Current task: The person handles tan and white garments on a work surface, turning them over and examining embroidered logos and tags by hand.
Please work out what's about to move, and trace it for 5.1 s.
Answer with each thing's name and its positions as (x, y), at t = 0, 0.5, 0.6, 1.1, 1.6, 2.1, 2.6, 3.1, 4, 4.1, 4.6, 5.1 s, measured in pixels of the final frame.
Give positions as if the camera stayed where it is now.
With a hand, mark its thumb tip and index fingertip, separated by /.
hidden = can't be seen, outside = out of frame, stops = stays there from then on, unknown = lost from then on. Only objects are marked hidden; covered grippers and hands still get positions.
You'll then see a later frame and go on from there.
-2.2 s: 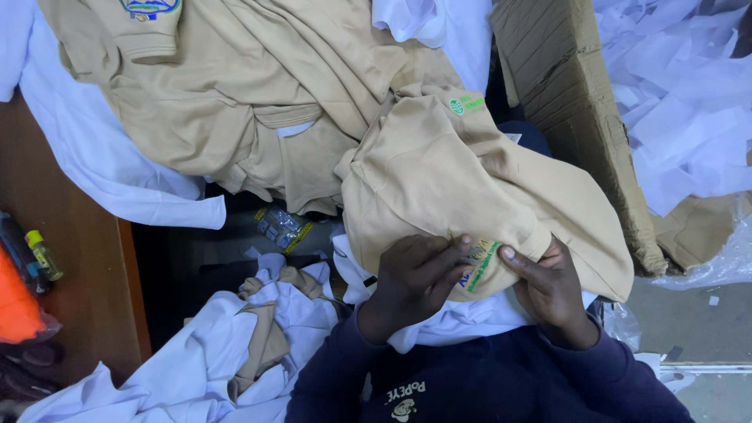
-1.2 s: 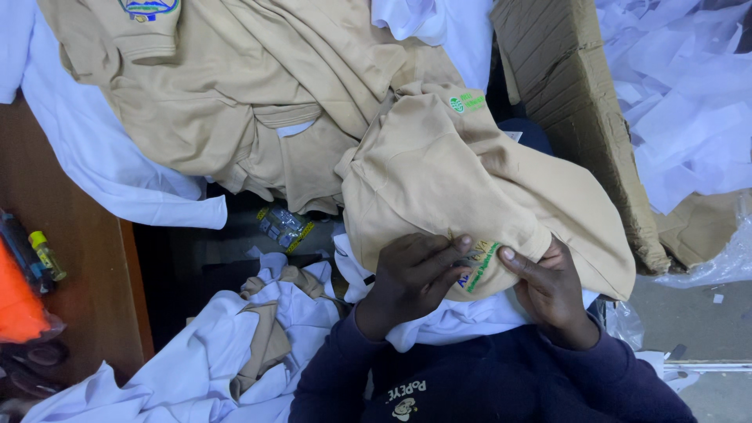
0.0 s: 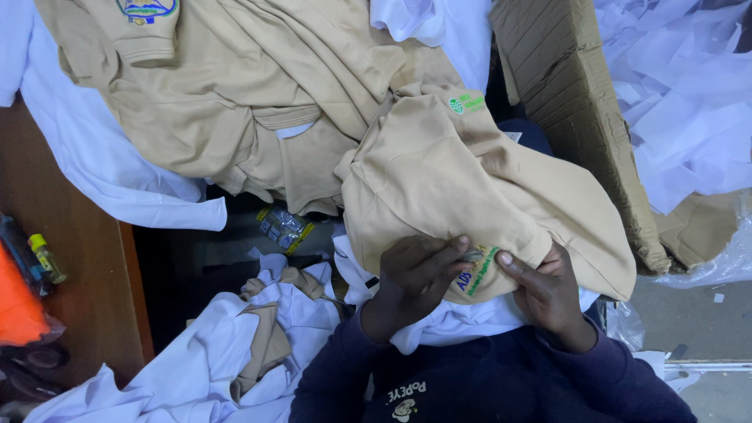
pink thread snips: (469, 256) (467, 262) (471, 263) (469, 264) (471, 267) (469, 269) (472, 267) (472, 268) (446, 256) (450, 264) (459, 279) (454, 293)
left hand: (468, 264)/(471, 239) (469, 271)/(469, 246) (470, 273)/(472, 249) (469, 273)/(471, 252) (470, 274)/(472, 260) (467, 277)/(468, 261) (467, 275)/(471, 259) (470, 273)/(472, 262) (451, 266)/(449, 241) (452, 273)/(452, 253) (462, 288)/(454, 266) (460, 303)/(450, 276)
right hand: (494, 247)/(493, 225) (504, 229)/(504, 215) (503, 228)/(506, 214) (500, 232)/(505, 220) (499, 237)/(506, 219) (497, 241)/(504, 221) (490, 244)/(493, 227) (495, 247)/(495, 231) (496, 245)/(492, 214) (495, 244)/(491, 213) (497, 247)/(483, 216) (499, 262)/(489, 226)

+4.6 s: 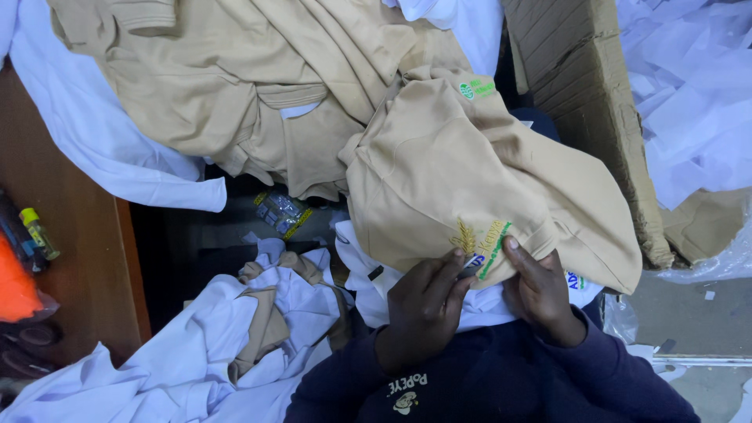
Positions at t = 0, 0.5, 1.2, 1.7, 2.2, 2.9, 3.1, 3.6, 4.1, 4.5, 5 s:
pink thread snips: (468, 267) (462, 278) (451, 266) (444, 258) (358, 224) (448, 246) (449, 245) (449, 246) (451, 246) (451, 241) (453, 238)
left hand: (470, 276)/(463, 253) (467, 291)/(459, 263) (482, 390)/(509, 386) (463, 265)/(460, 234) (378, 214)/(369, 208) (444, 257)/(446, 233) (443, 255)/(449, 231) (450, 263)/(450, 230) (444, 255)/(449, 233) (439, 249)/(445, 235) (444, 245)/(452, 231)
right hand: (507, 236)/(493, 204) (508, 250)/(499, 214) (506, 254)/(496, 220) (510, 264)/(502, 228) (511, 269)/(499, 236) (511, 272)/(490, 211) (513, 268)/(489, 213) (513, 270)/(489, 219) (503, 271)/(478, 219) stops

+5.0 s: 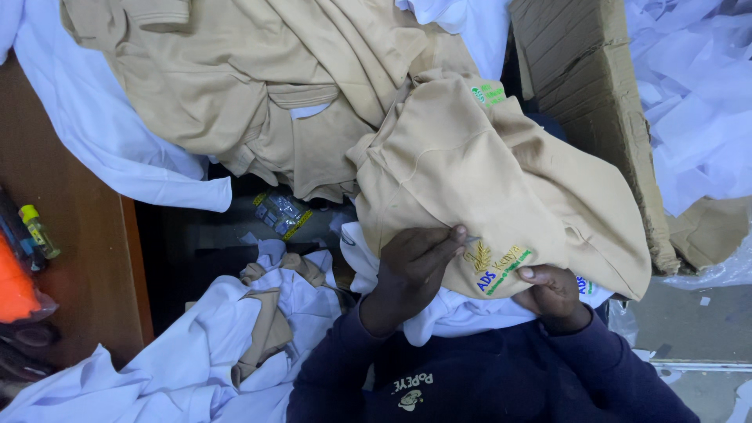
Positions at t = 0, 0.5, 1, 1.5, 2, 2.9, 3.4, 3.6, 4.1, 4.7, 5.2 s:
tan polo shirt with ADS Kenya and green logos: (491, 188) (489, 187) (489, 189) (481, 183) (487, 201) (473, 211) (470, 220) (476, 223) (481, 204) (464, 202) (464, 205)
pink thread snips: (466, 241) (464, 240) (486, 312) (301, 272) (114, 232) (88, 309) stops
yellow lighter: (39, 231) (39, 231) (39, 231) (39, 231) (39, 231) hidden hidden hidden (456, 290) (434, 280) (436, 282)
left hand: (460, 248)/(469, 233) (457, 246)/(463, 231) (487, 312)/(501, 305) (482, 294)/(513, 261) (127, 244)/(69, 239) (8, 223)/(3, 209) (43, 230)/(47, 232) (34, 230)/(40, 230) (462, 309)/(462, 278) (424, 295)/(449, 261) (423, 262)/(450, 294)
right hand: (521, 271)/(494, 220) (520, 270)/(503, 216) (529, 246)/(499, 230) (527, 231)/(506, 223) (515, 275)/(538, 278) (499, 282)/(507, 277) (476, 282)/(492, 234) (474, 290)/(488, 244) (487, 277)/(489, 246) (479, 284)/(492, 229) (482, 298)/(479, 261)

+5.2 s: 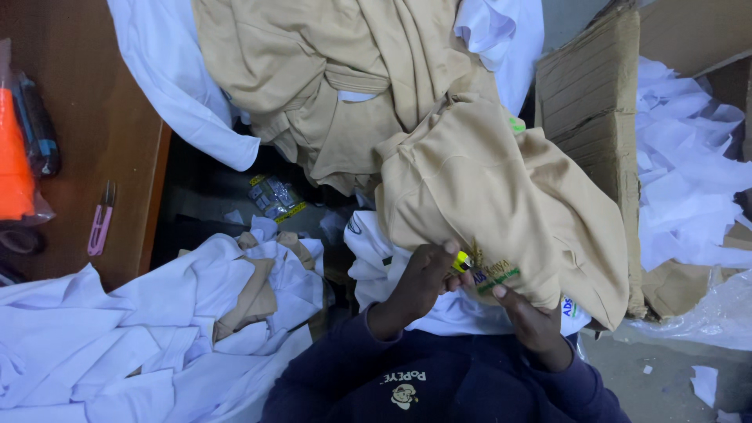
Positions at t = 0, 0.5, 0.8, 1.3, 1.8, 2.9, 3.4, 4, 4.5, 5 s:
pink thread snips: (101, 221) (101, 221) (101, 221) (101, 221) (101, 221) (101, 221) (101, 221) (101, 221) (101, 221) (91, 249)
yellow lighter: (461, 263) (472, 266) (473, 273) (469, 261) (459, 248) (489, 273) (489, 275) (488, 279) (252, 186) (77, 181)
left hand: (456, 240)/(470, 277) (465, 245)/(471, 280) (469, 246)/(474, 278) (465, 236)/(470, 275) (454, 223)/(461, 259) (490, 259)/(476, 285) (497, 271)/(478, 292) (486, 260)/(465, 289) (258, 195)/(253, 175) (75, 160)/(24, 165)
right hand: (497, 288)/(499, 255) (499, 285)/(514, 235) (506, 292)/(507, 280) (502, 286)/(510, 242) (502, 289)/(511, 240) (521, 287)/(538, 239) (521, 290)/(532, 241) (491, 296)/(483, 272) (510, 277)/(526, 235) (488, 273)/(496, 248)

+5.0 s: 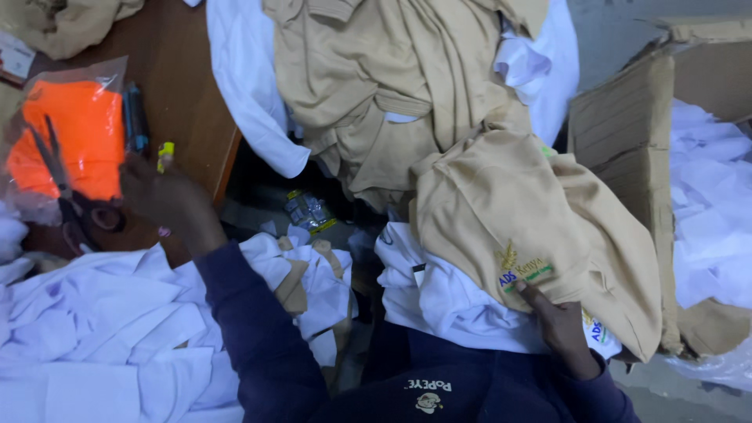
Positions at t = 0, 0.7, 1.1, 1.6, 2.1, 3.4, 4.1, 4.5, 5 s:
tan polo shirt with ADS Kenya and green logos: (529, 223) (516, 241) (521, 238) (512, 244) (517, 262) (521, 243) (525, 274) (517, 260) (514, 242)
pink thread snips: (163, 230) (320, 215) (418, 205) (415, 226) (412, 247) hidden hidden hidden hidden
left hand: (165, 153)/(128, 153) (457, 262)/(445, 229) (454, 228)/(447, 217) (513, 347)/(533, 327) (453, 264)/(447, 255) (494, 273)/(519, 263) (487, 357)/(508, 352) (444, 311)/(451, 308) (372, 140)/(373, 139)
right hand: (518, 284)/(526, 262) (461, 354)/(458, 303) (555, 326)/(540, 331) (582, 290)/(579, 281) (554, 320)/(540, 296) (648, 261)/(635, 241) (610, 384)/(629, 351) (466, 332)/(485, 271) (455, 287)/(449, 254)

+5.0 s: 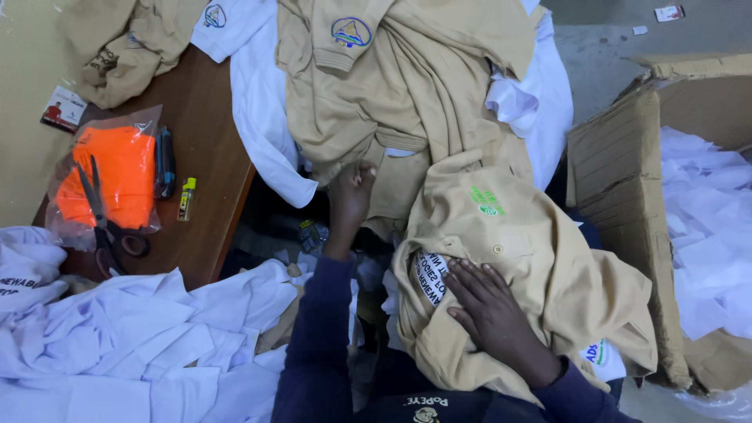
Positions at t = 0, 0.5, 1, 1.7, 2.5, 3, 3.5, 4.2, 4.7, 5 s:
pink thread snips: hidden hidden hidden hidden hidden hidden hidden (536, 323) (523, 325) (517, 318)
tan polo shirt with German cooperation logo: hidden outside outside outside (460, 218) (500, 256) (515, 275) (512, 261) (527, 251) (524, 251)
tan polo shirt with blue sleeve emblem: (394, 100) (410, 72) (372, 111) stops
left hand: (372, 172)/(373, 171) (363, 97)/(369, 92) (342, 66)/(349, 57) (311, 102)/(313, 91) (399, 211)/(395, 219) (512, 382)/(525, 379) (465, 409)/(466, 407) (529, 337)/(537, 291) (529, 332)/(524, 309) (523, 324)/(518, 303)
right hand: (448, 309)/(442, 277) (476, 291)/(455, 280) (471, 289)/(458, 286) (470, 273)/(457, 272) (486, 275)/(492, 248) (603, 277)/(562, 248) (591, 331)/(572, 301) (572, 302)/(548, 279) (568, 302)/(561, 286) (566, 304)/(553, 295)

